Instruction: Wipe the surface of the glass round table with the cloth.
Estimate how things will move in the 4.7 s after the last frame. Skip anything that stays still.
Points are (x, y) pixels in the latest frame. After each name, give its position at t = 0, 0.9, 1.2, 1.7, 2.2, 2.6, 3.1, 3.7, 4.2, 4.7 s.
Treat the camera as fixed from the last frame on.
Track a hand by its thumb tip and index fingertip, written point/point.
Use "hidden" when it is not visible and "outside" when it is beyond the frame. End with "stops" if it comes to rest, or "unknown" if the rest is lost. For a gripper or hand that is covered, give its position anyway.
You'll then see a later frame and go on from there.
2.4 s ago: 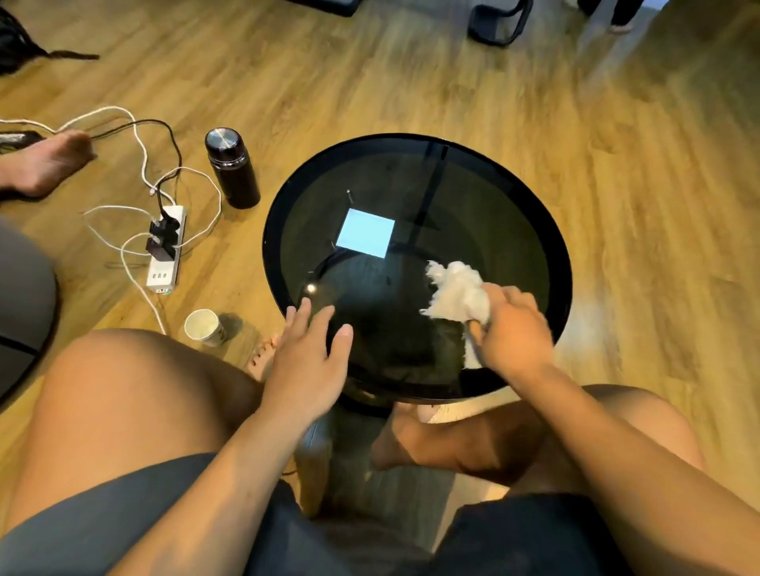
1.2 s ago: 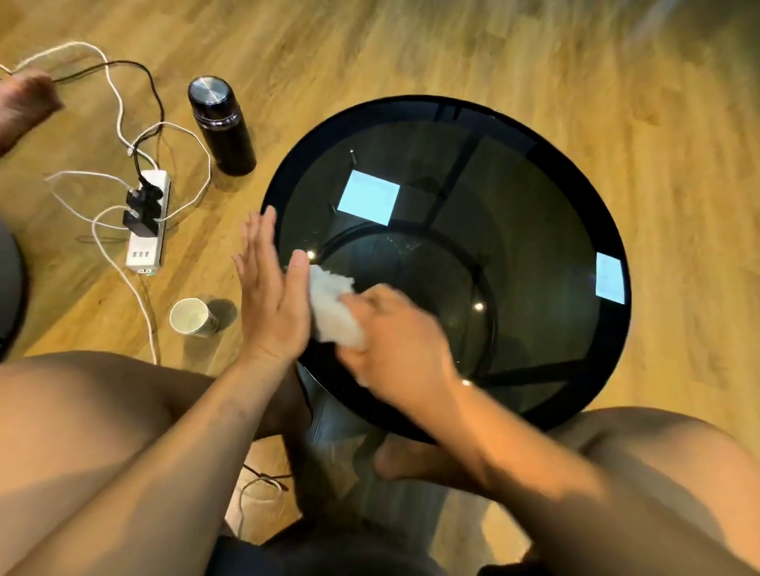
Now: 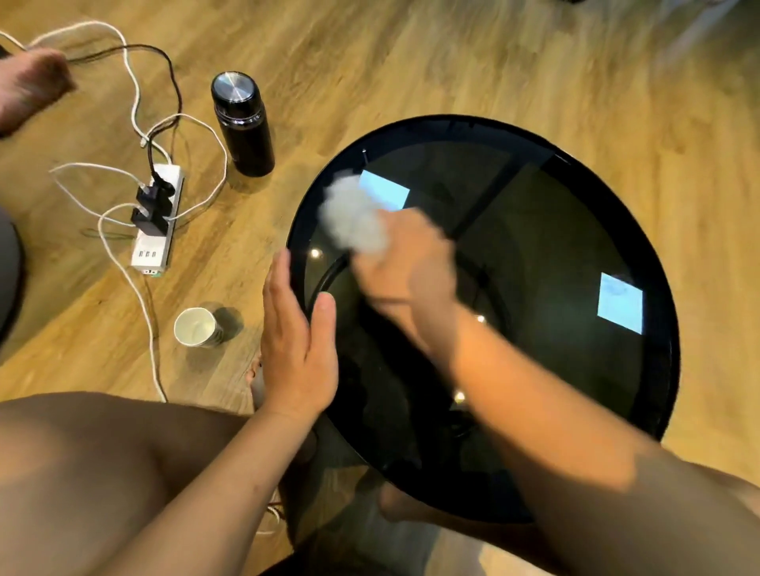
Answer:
light grey cloth: (353, 215) (322, 180) (520, 362) (351, 445) (536, 397) (261, 245) (269, 333) (278, 370) (461, 134) (619, 212)
left hand: (315, 293)/(279, 250) (304, 271)/(271, 232) (297, 271)/(267, 240) (298, 292)/(264, 273) (274, 302)/(264, 283) (105, 269)/(184, 248) (135, 289)/(199, 264) (143, 270)/(190, 249) (329, 261)/(313, 222) (338, 258)/(313, 222)
right hand: (365, 252)/(372, 233) (339, 224)/(336, 206) (545, 400)/(532, 353) (394, 482)/(386, 425) (538, 435)/(558, 404) (283, 276)/(274, 239) (272, 318)/(278, 297) (273, 359)/(284, 340) (423, 97)/(450, 118) (612, 203)/(629, 220)

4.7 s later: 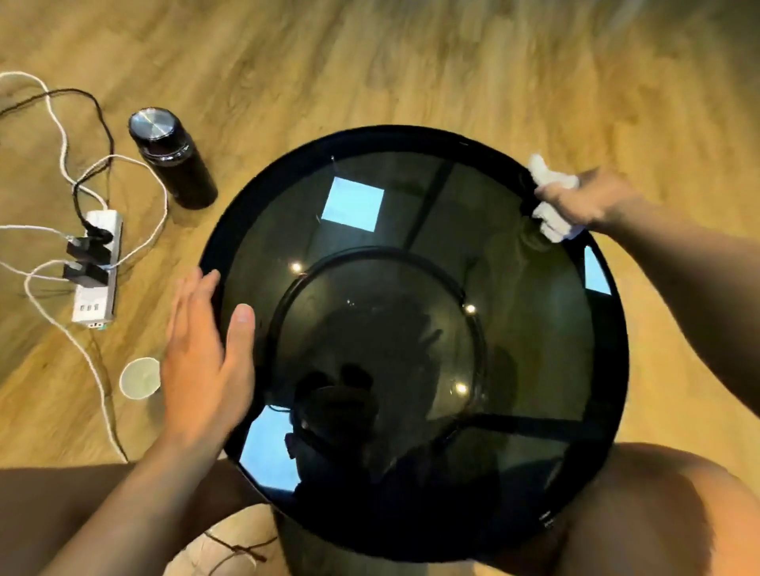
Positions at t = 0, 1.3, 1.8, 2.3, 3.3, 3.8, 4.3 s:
light grey cloth: (553, 202) (332, 550) (390, 571) outside (405, 557) (370, 531) (373, 536)
left hand: (238, 305)/(215, 267) (202, 400)/(220, 357) (77, 393)/(154, 365) (187, 432)/(225, 415) outside (290, 548)/(344, 514) (246, 553)/(252, 476)
right hand: (544, 194)/(567, 208) (334, 547)/(332, 534) unknown

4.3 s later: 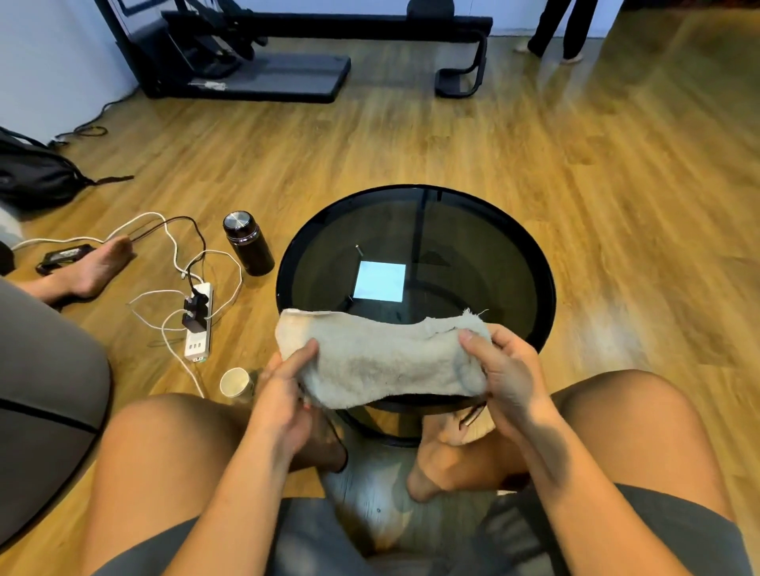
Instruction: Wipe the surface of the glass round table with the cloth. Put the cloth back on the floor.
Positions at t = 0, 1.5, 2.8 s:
light grey cloth: (382, 359) (422, 359) (602, 382)
left hand: (320, 345)/(319, 334) (400, 362)/(418, 358) (597, 389)/(580, 387)
right hand: (458, 334)/(458, 332) (435, 352)/(435, 350) (629, 416)/(642, 428)

